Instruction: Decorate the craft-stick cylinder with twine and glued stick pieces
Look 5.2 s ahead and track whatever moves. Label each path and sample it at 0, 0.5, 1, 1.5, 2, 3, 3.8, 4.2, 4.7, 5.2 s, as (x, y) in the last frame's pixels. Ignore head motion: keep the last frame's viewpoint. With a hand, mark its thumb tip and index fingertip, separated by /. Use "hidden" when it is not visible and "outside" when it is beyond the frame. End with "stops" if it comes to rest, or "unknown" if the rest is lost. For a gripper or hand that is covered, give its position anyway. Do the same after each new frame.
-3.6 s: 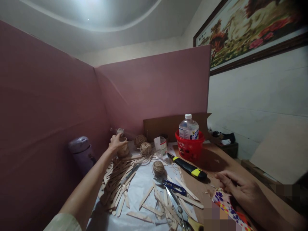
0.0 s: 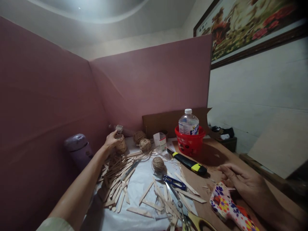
loose strand of twine: hidden hidden hidden hidden hidden hidden (188, 230) (185, 229) (178, 208) (146, 182)
left hand: (122, 135)/(120, 132) (119, 134)/(115, 131) (155, 159)/(153, 158) (151, 167)/(149, 176) (149, 166)/(146, 175) (150, 169)/(154, 172) (177, 205)/(189, 213) (176, 204)/(183, 214) (164, 175)/(164, 178) (143, 157)/(141, 156)
right hand: (220, 168)/(218, 172) (222, 166)/(219, 170) (221, 166)/(219, 170) (230, 160)/(223, 165) (227, 160)/(222, 163) (229, 155)/(227, 154) (236, 153)/(234, 150) (233, 154)/(231, 151) (231, 154)/(227, 152) (232, 154)/(228, 162)

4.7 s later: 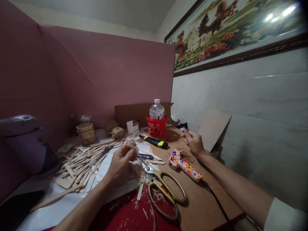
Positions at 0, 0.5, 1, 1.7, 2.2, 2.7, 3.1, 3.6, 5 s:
clear plastic water bottle: (157, 112) (157, 112) (157, 112) (157, 112) (157, 112) (157, 112) (157, 112) (154, 111) (157, 101)
loose strand of twine: (146, 176) (118, 161) (111, 166) hidden hidden (104, 175) stops
left hand: (136, 149)/(135, 153) (116, 135)/(114, 137) (111, 138)/(117, 135) (148, 151)/(149, 153) (150, 175)/(156, 174) (152, 166)/(157, 163) (147, 158)/(151, 161) (141, 157)/(145, 161) (141, 160)/(145, 161)
right hand: (182, 131)/(180, 131) (182, 130)/(180, 137) (182, 130)/(180, 138) (182, 131)/(180, 139) (178, 133)/(178, 138) (178, 134)/(177, 134) (179, 131)/(179, 131) (153, 102)/(155, 100) (155, 102)/(163, 93)

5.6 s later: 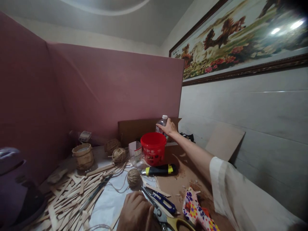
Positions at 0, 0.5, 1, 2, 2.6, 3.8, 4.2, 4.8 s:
clear plastic water bottle: (162, 128) (160, 128) (156, 138) stops
red plastic tub: (154, 149) (154, 149) (154, 149) (152, 153) (138, 213) (136, 177) stops
left hand: (149, 205)/(152, 211) (149, 205)/(153, 210) (149, 205)/(152, 212) (134, 193)/(138, 185) (95, 189)/(124, 184) (143, 203)/(106, 167) unknown
right hand: (162, 123)/(164, 120) (163, 127)/(165, 125) (160, 130)/(161, 129) (163, 167)/(165, 172) outside (159, 174)/(157, 170) (162, 162)/(159, 154) (155, 165)/(150, 150)

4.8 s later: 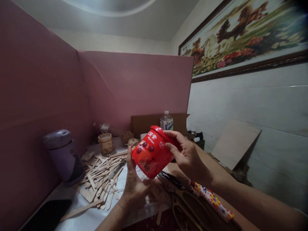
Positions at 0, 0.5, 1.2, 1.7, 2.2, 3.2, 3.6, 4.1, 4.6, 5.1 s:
red plastic tub: (153, 152) (153, 155) (140, 148) (137, 147) (138, 147) (145, 152) (154, 160) (148, 165) (151, 163) (148, 169)
blue-handled snips: (170, 178) (170, 178) (170, 178) (170, 178) (173, 168) (180, 147) (178, 146) (168, 165) (173, 164) (170, 164)
left hand: (156, 175)/(129, 147) (159, 177)/(137, 145) (140, 158)/(134, 146) (138, 155)/(134, 147) (139, 156)/(135, 147) (143, 161)/(141, 147) (146, 166)/(149, 151) (136, 154)/(148, 158) (115, 162)/(112, 163) (96, 199)/(98, 206)
right hand: (167, 143)/(163, 133) (161, 154)/(153, 147) (188, 198)/(184, 198) (187, 210)/(180, 206) unknown

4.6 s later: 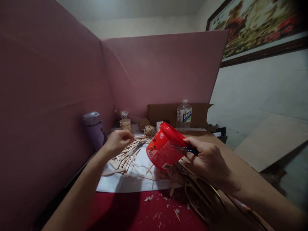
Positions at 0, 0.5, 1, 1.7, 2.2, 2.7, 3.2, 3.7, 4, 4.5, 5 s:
blue-handled snips: (188, 150) (185, 150) (174, 135) (171, 130) (167, 129) (172, 130) (175, 129) (176, 130) (170, 132) (174, 131) (173, 132)
wooden craft stick: hidden hidden (153, 142) (153, 136) (157, 138) (159, 144) (163, 142) (163, 140) (163, 142) stops
left hand: (134, 141)/(132, 141) (120, 166)/(122, 171) (159, 136)/(155, 136) (155, 133)/(152, 138) (152, 133)/(152, 134) (156, 136)/(153, 137) (161, 150)/(155, 135) (163, 147)/(153, 135) (163, 147)/(154, 135) (165, 149)/(155, 135) (165, 150)/(156, 136)
right hand: (184, 152)/(178, 143) (177, 149)/(173, 146) (171, 138)/(162, 132) (163, 131)/(165, 133) (162, 131)/(167, 134) (163, 132)/(169, 136) (167, 132)/(173, 137) stops

